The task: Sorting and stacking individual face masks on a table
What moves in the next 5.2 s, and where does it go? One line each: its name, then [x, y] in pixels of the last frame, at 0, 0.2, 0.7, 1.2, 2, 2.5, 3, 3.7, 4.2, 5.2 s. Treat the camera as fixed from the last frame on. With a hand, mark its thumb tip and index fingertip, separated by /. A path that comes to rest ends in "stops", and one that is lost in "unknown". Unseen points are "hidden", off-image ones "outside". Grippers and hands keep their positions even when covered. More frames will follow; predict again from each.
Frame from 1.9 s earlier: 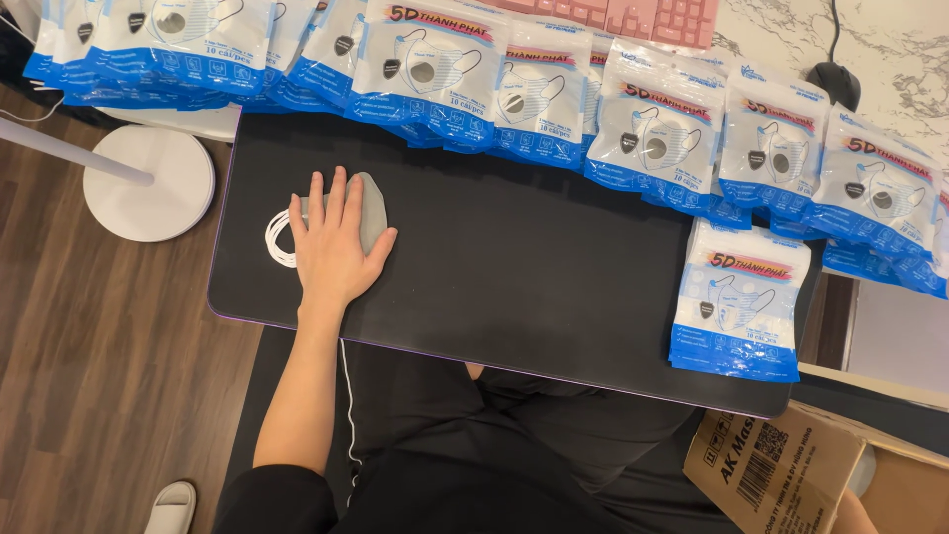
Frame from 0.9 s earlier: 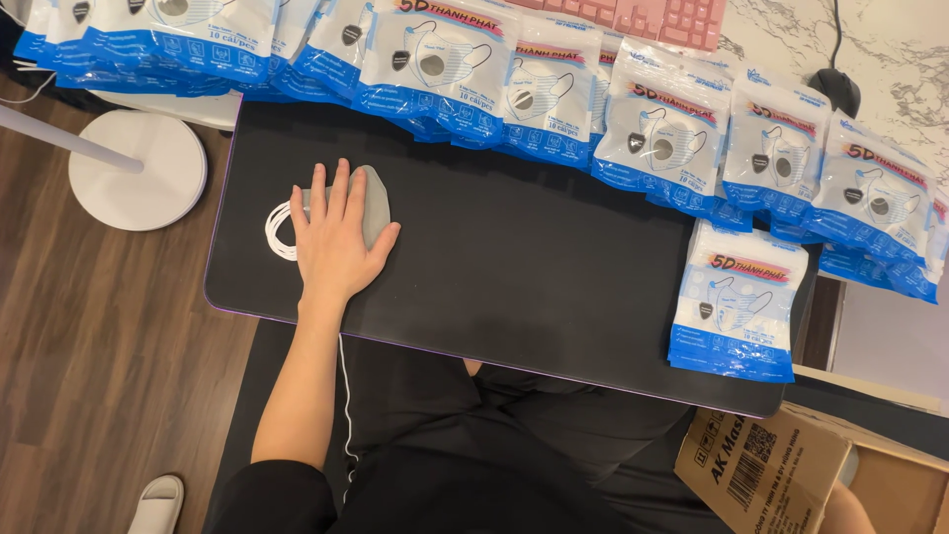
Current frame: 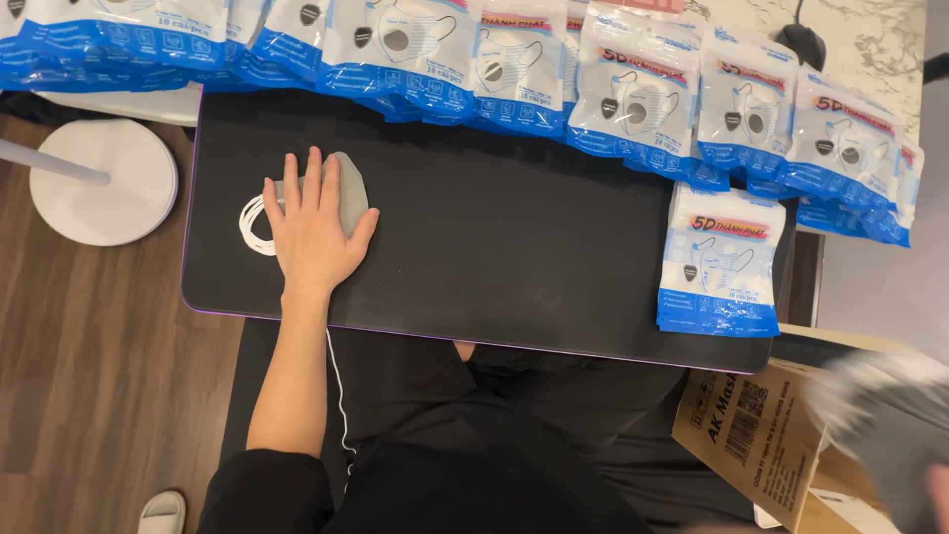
thick stack of grey masks: [887, 423] [674, 262] [491, 223] [511, 236] [503, 228] [512, 228] [508, 226] [498, 234] [478, 236] [466, 255]
left hand: [377, 208]/[334, 159] [373, 207]/[328, 162] [363, 239]/[330, 184] [554, 270]/[517, 195] [540, 231]/[530, 169] [513, 308]/[507, 167] [497, 292]/[496, 184] [468, 272]/[480, 209] [473, 284]/[463, 204] [455, 302]/[446, 232]
right hand: [870, 301]/[922, 289] [616, 264]/[708, 225] [480, 267]/[558, 208] [483, 274]/[552, 207] [471, 272]/[554, 200] [478, 276]/[566, 195] [472, 271]/[579, 189] [484, 282]/[577, 194] [493, 310]/[536, 194] [472, 330]/[511, 210]

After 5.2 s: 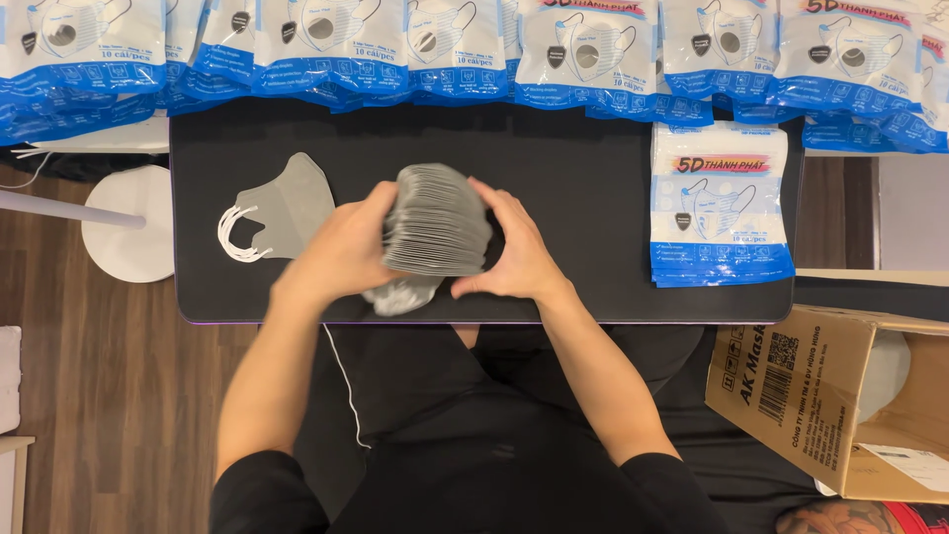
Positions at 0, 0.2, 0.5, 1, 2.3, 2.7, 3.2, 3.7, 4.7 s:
thick stack of grey masks: [433, 230] [286, 240] [259, 226] [273, 212] stops
grey face mask: hidden hidden hidden [238, 218] [436, 271] [495, 222] [498, 212] [494, 209] [494, 205]
left hand: [427, 278]/[408, 209] [277, 280]/[292, 201] [240, 252]/[268, 215] [249, 231]/[236, 157] [441, 231]/[448, 205] [497, 182]/[493, 165] [485, 179]/[462, 145] [430, 245]/[421, 228] [417, 246]/[417, 231]
right hand: [449, 305]/[472, 177] [457, 262]/[462, 185] [456, 246]/[456, 201] [462, 236]/[460, 202] [558, 197]/[482, 195] [512, 200]/[478, 164] [507, 202]/[481, 164] [514, 199]/[486, 162] [507, 186]/[482, 163]

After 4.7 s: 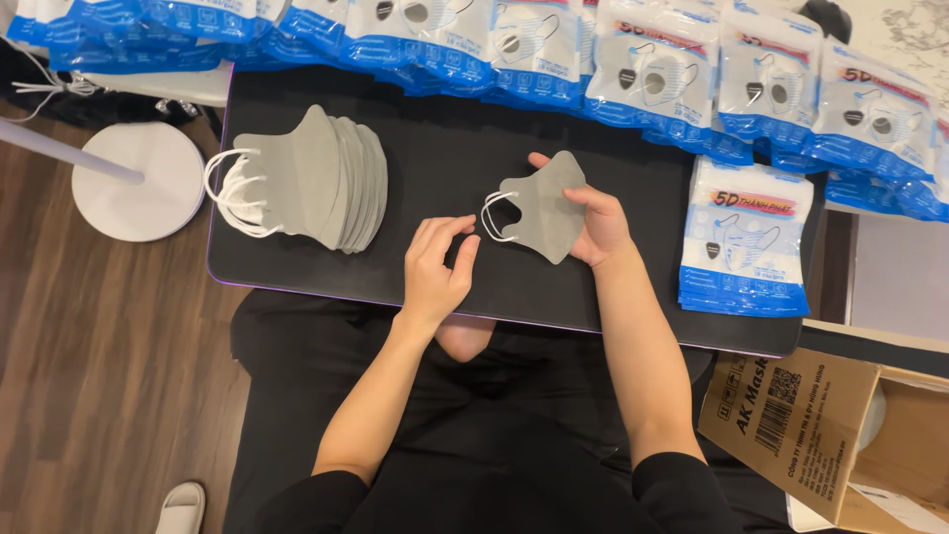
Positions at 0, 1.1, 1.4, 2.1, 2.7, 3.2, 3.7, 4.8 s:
grey face mask: [294, 178] [294, 178] [294, 178] [294, 178] [299, 174] [295, 167] [308, 184] [542, 228]
left hand: [473, 234]/[476, 219] [307, 114]/[325, 88] [287, 137]/[282, 87] [325, 154]/[293, 121] [302, 146]/[283, 117] [274, 130]/[260, 127] [268, 176]/[260, 164] [540, 191]/[540, 186]
right hand: [561, 191]/[537, 166] [554, 194]/[533, 160] [553, 192]/[530, 157] [548, 190]/[526, 168] [550, 205]/[529, 179] [551, 207]/[529, 179] [553, 208]/[531, 187] [543, 222]/[528, 209]

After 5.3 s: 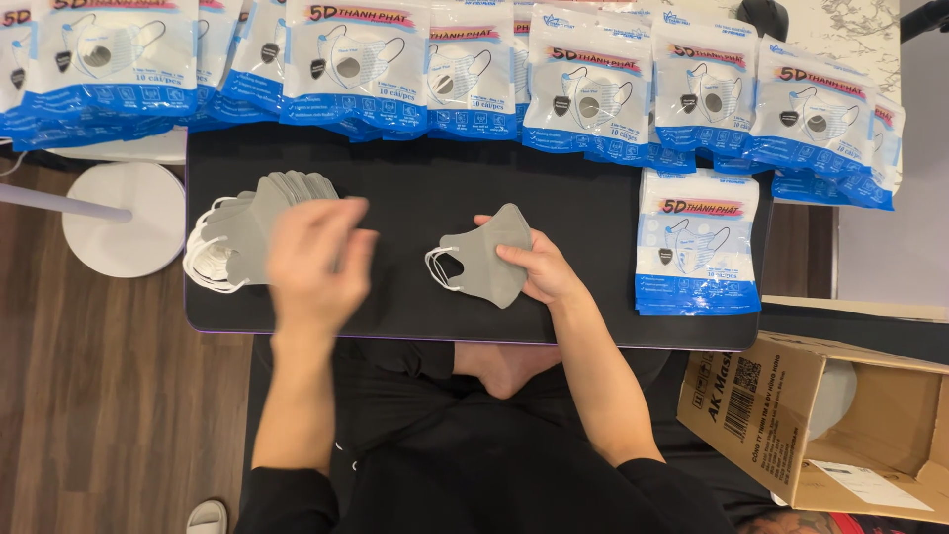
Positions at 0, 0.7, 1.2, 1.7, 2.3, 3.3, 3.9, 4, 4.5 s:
grey face mask: [249, 234] [249, 234] [249, 234] [249, 234] [264, 228] [497, 251] [498, 246] stops
left hand: [366, 225]/[363, 205] [271, 206]/[258, 181] [271, 199]/[249, 190] [264, 211]/[248, 194] [233, 203]/[233, 197] [485, 228]/[487, 221] [488, 224]/[483, 219] [489, 224]/[481, 219] [536, 243]/[530, 199]

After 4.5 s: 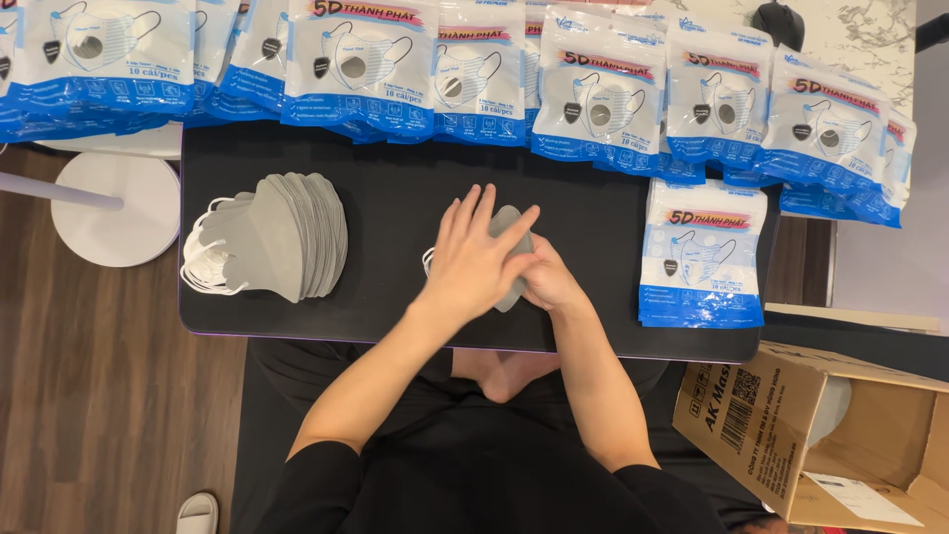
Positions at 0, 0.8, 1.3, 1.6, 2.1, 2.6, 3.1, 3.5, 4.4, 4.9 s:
grey face mask: [257, 240] [257, 240] [257, 240] [275, 251] [358, 291] [499, 263] [504, 262] [509, 262] [491, 251] [480, 234]
left hand: [541, 254]/[536, 208] [343, 214]/[345, 216] [273, 223]/[253, 189] [256, 207]/[239, 206] [313, 272]/[327, 272] [495, 219]/[495, 215] [501, 212]/[495, 207] [500, 212]/[495, 212] [336, 215]/[336, 205] [296, 226]/[256, 181]
right hand: [497, 253]/[489, 242] [500, 246]/[490, 232] [507, 247]/[495, 232] [505, 244]/[495, 231] [504, 239]/[487, 215] [509, 245]/[500, 232] [505, 242]/[494, 225] [502, 243]/[496, 231] [496, 245]/[489, 222] [491, 242]/[483, 220]

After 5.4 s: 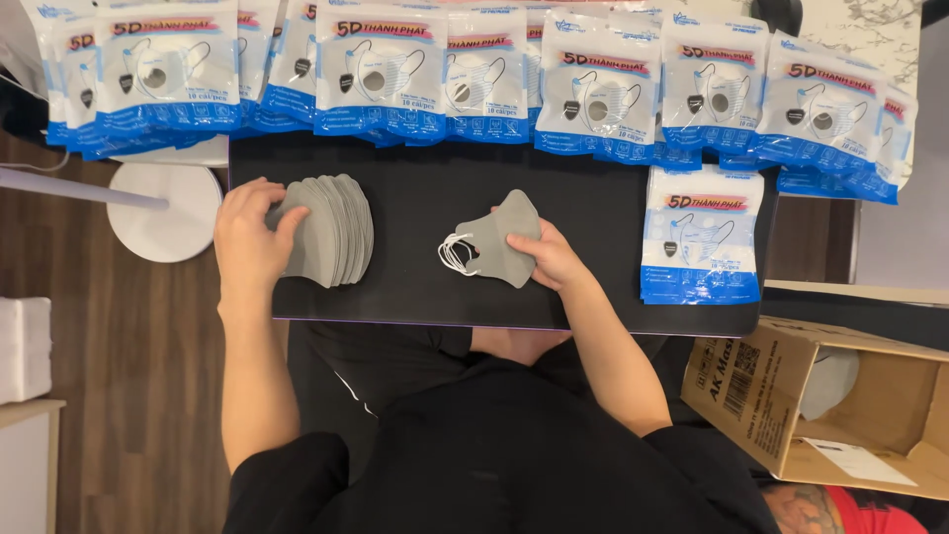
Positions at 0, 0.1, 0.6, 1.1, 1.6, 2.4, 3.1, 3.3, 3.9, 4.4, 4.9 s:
grey face mask: [308, 233] [312, 232] [359, 263] [515, 246] [517, 240] [512, 241] [505, 243] [506, 243] [508, 244] hidden hidden
grey face mask: hidden hidden hidden [309, 230] [309, 230] [309, 230] [309, 230] [309, 230] [312, 249] [503, 250] [517, 243]
left hand: [308, 208]/[283, 201] [304, 203]/[285, 207] [338, 231]/[334, 225] [510, 212]/[507, 210] [511, 206]/[505, 205] [498, 211]/[491, 205] [323, 222]/[297, 192] [326, 222]/[293, 198] [282, 245]/[274, 258] [493, 233]/[493, 212] [503, 219]/[504, 206]
right hand: [506, 237]/[498, 215] [507, 237]/[499, 215] [507, 237]/[501, 214] [524, 228]/[511, 217] [509, 238]/[502, 218] [506, 236]/[501, 220] [509, 234]/[505, 221] [509, 235]/[504, 223] [516, 240]/[501, 215] [511, 242]/[505, 225] [519, 233]/[504, 217]

